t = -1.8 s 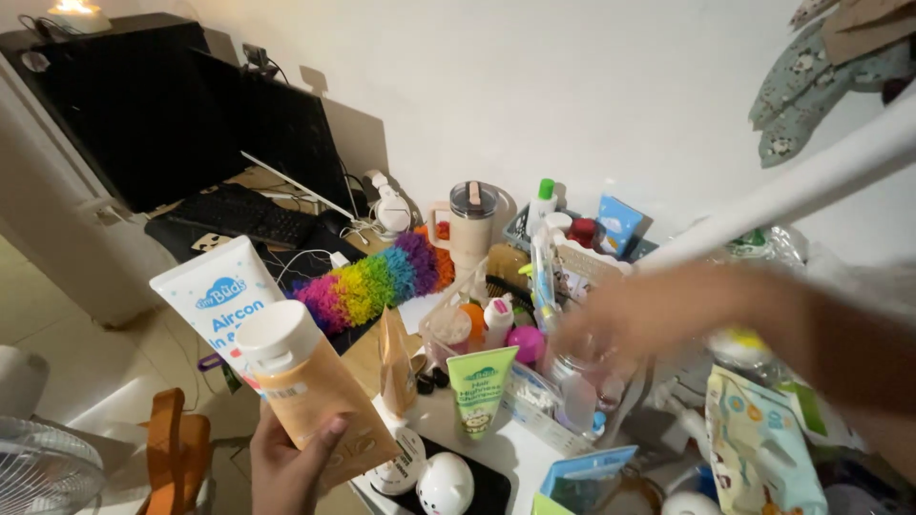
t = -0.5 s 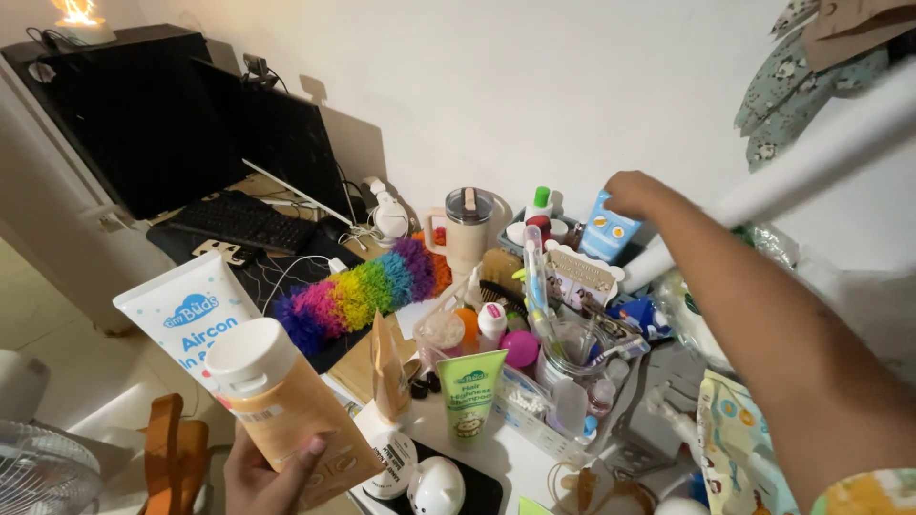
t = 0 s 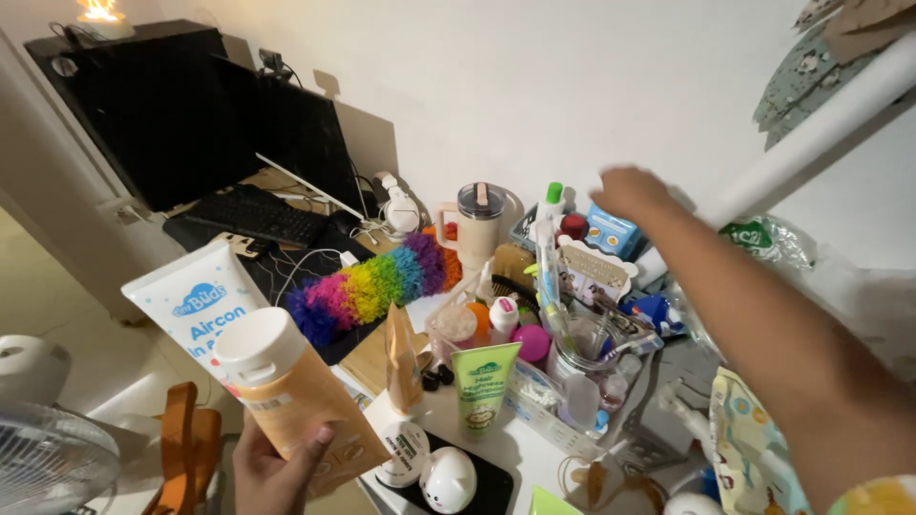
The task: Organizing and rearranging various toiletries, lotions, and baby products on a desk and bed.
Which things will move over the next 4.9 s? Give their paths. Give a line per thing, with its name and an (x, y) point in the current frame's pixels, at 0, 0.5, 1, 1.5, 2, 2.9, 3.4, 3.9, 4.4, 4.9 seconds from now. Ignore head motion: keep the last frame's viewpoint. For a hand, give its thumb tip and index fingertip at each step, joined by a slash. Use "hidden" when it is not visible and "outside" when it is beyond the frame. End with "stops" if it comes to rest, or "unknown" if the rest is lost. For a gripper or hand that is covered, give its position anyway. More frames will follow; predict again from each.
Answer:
white Tiny Buds Aircon tube: (208, 319) (232, 286) (301, 138) (294, 152) (327, 158) (336, 170) (347, 177) (351, 178) (355, 176) (362, 182)
peach lotion tube with white cap: (298, 402) (317, 378) (388, 241) (380, 249) (404, 257) (411, 269) (420, 278) (426, 277) (427, 272) (433, 278)
light green tube: (552, 504) (531, 514) (603, 262) (694, 149) (700, 181) (651, 223) (649, 220) (639, 235) (635, 231) (642, 226)
long white paper roll: (787, 150) (787, 150) (787, 150) (787, 150) (787, 150) (787, 150) (787, 150) (787, 150) (760, 176) (746, 167)
left hand: (326, 432)/(292, 382) (344, 416)/(317, 367) (412, 282)/(389, 239) (407, 283)/(382, 245) (428, 294)/(408, 251) (441, 307)/(421, 263) (447, 318)/(429, 272) (448, 316)/(427, 270) (448, 316)/(431, 273) (458, 320)/(441, 276)
right hand: (586, 199)/(597, 189) outside/(580, 496) (636, 201)/(633, 199) (716, 107)/(726, 97) (712, 140)/(722, 127) (655, 201)/(650, 186) (662, 204)/(661, 191) (650, 217)/(641, 207) (649, 242)/(651, 225) (716, 255)/(714, 258)

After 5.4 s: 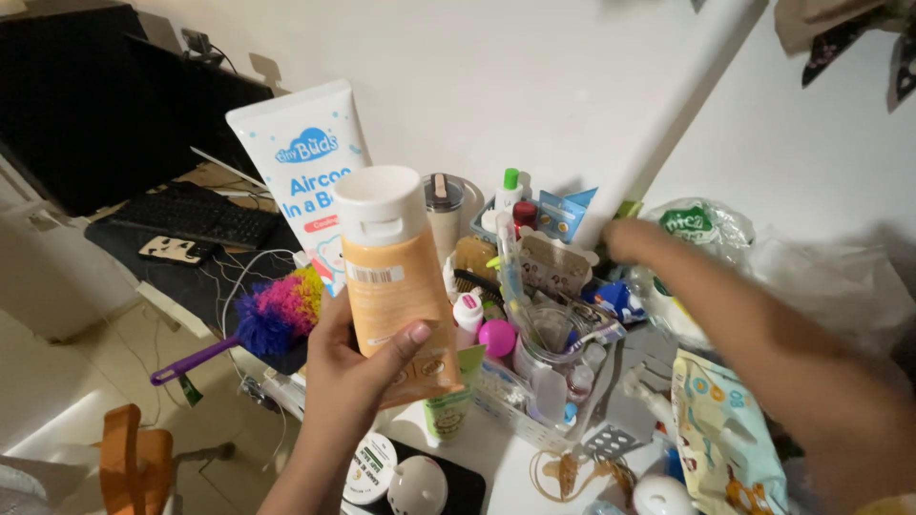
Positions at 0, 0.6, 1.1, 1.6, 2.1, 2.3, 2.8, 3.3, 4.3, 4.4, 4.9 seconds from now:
white Tiny Buds Aircon tube: (312, 182) (313, 190) (315, 195) (316, 197) (307, 200) (309, 200) (303, 199) (285, 204) (277, 200) (269, 201) (278, 200)
peach lotion tube with white cap: (396, 288) (395, 290) (399, 296) (397, 297) (391, 301) (395, 301) (391, 302) (374, 309) (373, 304) (370, 306) (377, 311)
long white paper roll: (670, 122) (643, 100) (647, 103) (597, 112) (614, 111) (607, 107) (617, 112) (607, 116) (606, 114) (606, 116) (617, 121)
left hand: (421, 330)/(397, 282) (421, 332)/(399, 284) (423, 337)/(398, 291) (420, 341)/(397, 293) (417, 344)/(392, 293) (421, 345)/(395, 293) (419, 348)/(393, 302) (404, 353)/(378, 300) (399, 348)/(373, 296) (399, 349)/(372, 297) (404, 354)/(376, 300)
right hand: (614, 253)/(606, 247) (592, 282)/(584, 272) (586, 286)/(576, 273) (585, 287)/(571, 273) (606, 269)/(584, 261) (609, 259)/(588, 246) (590, 271)/(583, 263) (575, 293)/(568, 283) (578, 272)/(570, 261) (585, 271)/(577, 260) (635, 225)/(605, 211)

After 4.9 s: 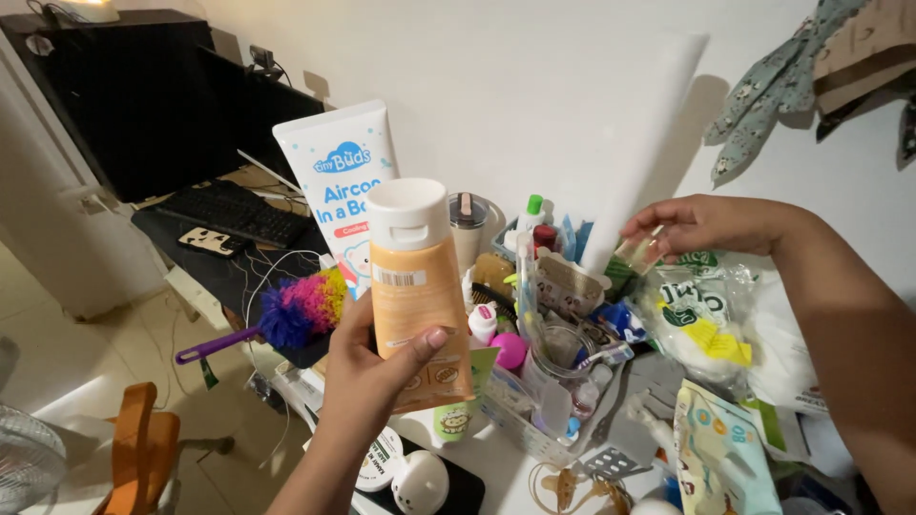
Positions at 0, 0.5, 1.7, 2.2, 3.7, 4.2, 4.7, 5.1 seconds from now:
white Tiny Buds Aircon tube: (348, 192) (328, 197) (331, 189) (336, 183) (690, 158) (658, 193) (655, 214) (617, 222)
peach lotion tube with white cap: (419, 296) (403, 301) (397, 299) (404, 291) (721, 257) (709, 263) (708, 261) (701, 268)
long white paper roll: (644, 150) (769, 173) stops
left hand: (441, 335)/(417, 287) (427, 339)/(406, 289) (423, 328)/(397, 285) (430, 328)/(401, 277) (652, 202)/(640, 176) (633, 225)/(615, 205) (641, 235)/(616, 214) (610, 243)/(599, 243)
right hand: (653, 248)/(626, 234) (615, 258)/(578, 226) (581, 231)/(559, 220) (578, 181)/(565, 171) (763, 236)/(759, 229) (739, 231)/(733, 234) (745, 236)/(738, 233) (738, 231)/(717, 229)

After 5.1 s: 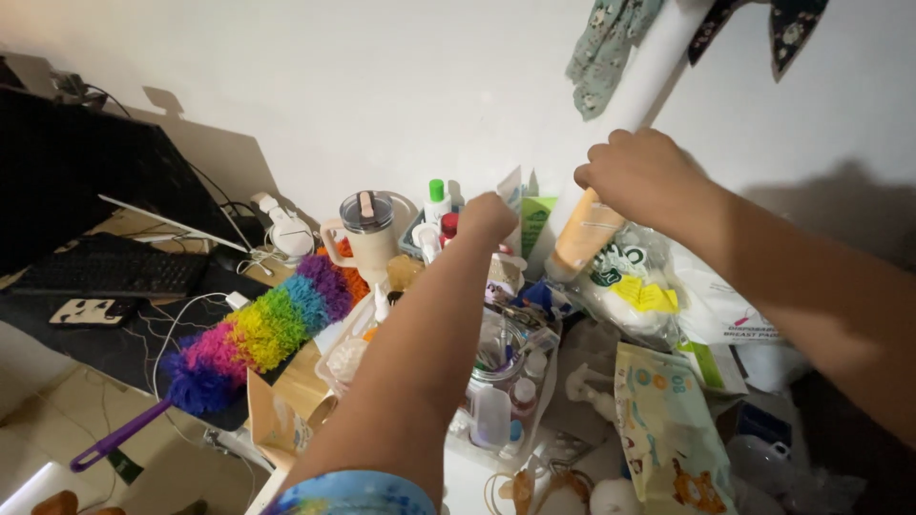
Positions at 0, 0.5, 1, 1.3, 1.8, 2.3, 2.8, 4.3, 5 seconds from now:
white Tiny Buds Aircon tube: (510, 192) (519, 213) (511, 209) (513, 206) (500, 221) (487, 237) stops
peach lotion tube with white cap: (584, 233) (552, 234) (542, 238) (549, 234) (610, 322) (599, 346) (627, 335) (508, 252) (525, 252)
long white paper roll: (634, 100) (634, 100) (634, 100) (634, 100) (634, 100) (621, 121) (605, 108) (346, 119) (306, 151)
left hand: (509, 214)/(500, 216) (507, 241)/(506, 237) (511, 224)/(498, 212) (507, 208)/(504, 194) (549, 217)/(534, 193) (592, 218)/(554, 202) (657, 99)/(610, 59) (422, 43)/(405, 51) (500, 118)/(483, 114)
right hand: (609, 186)/(592, 187) (567, 195)/(550, 194) (529, 187)/(530, 193) (547, 199)/(517, 172) (627, 272)/(633, 269) (621, 353)/(623, 328) (624, 349)/(623, 322) (520, 229)/(513, 214) (589, 163)/(583, 86)

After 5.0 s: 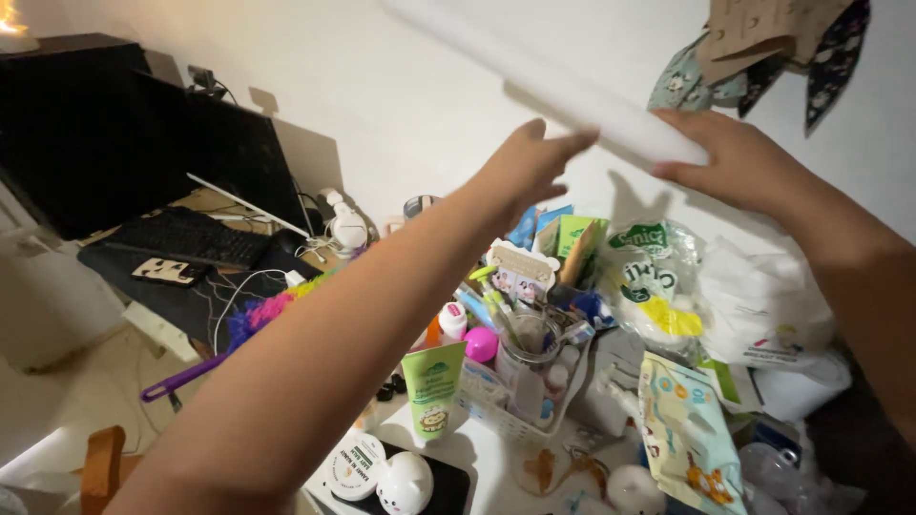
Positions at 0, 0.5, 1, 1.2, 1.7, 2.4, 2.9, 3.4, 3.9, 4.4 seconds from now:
long white paper roll: (558, 86) (659, 207) (660, 217) (641, 208) stops
clear bag of cotton balls: (651, 286) (651, 286) (651, 286) (651, 286) (651, 286) (651, 286) (635, 282) (656, 284) (683, 271) (483, 398)
left hand: (591, 124)/(566, 125) (507, 368)/(502, 313) (505, 371)/(505, 325) (503, 366)/(502, 325) (471, 368)/(475, 326) (437, 400)/(449, 366) (448, 399)/(460, 362) (454, 389)/(464, 357) (525, 391)/(518, 337) (504, 377)/(496, 339)
right hand: (653, 175)/(653, 112) (701, 239)/(697, 198) (693, 242)/(698, 204) (703, 236)/(703, 209) (745, 299)/(778, 271) (741, 336)/(762, 290) (669, 306)/(682, 278) (659, 301)/(686, 282) (714, 275)/(736, 265) (533, 426)/(557, 328)

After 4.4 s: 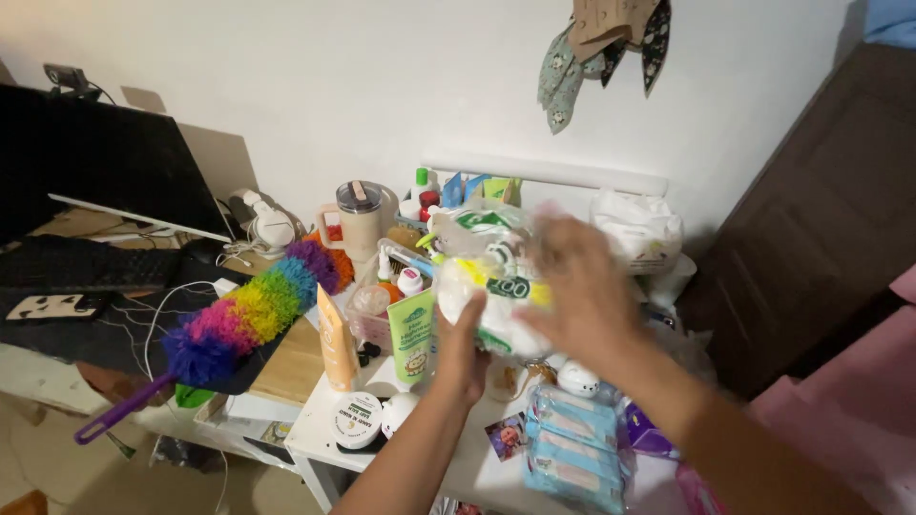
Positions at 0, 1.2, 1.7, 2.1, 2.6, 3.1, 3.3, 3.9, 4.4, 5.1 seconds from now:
clear bag of cotton balls: (494, 282) (519, 301) (620, 202) (585, 219) (593, 224) stops
pastel baby wipes pack: (606, 326) (606, 326) (606, 326) (606, 326) (625, 324) (614, 329) (618, 272) (621, 215) (609, 267) (417, 457)
left hand: (481, 296)/(463, 276) (466, 277)/(484, 268) (523, 287)/(513, 274) (567, 344)/(562, 330) (604, 330)/(591, 323) (593, 324)/(589, 313) (599, 283)/(594, 273) (613, 254)/(605, 246) (586, 250)/(593, 247) (386, 441)/(391, 427)
right hand: (513, 318)/(522, 241) (509, 323)/(521, 253) (587, 217)/(598, 183) (565, 252)/(559, 231) (570, 239)/(572, 228) (596, 285)/(593, 275) (618, 231)/(628, 219) (641, 227)/(634, 204) (659, 262)/(635, 264) (547, 384)/(559, 385)

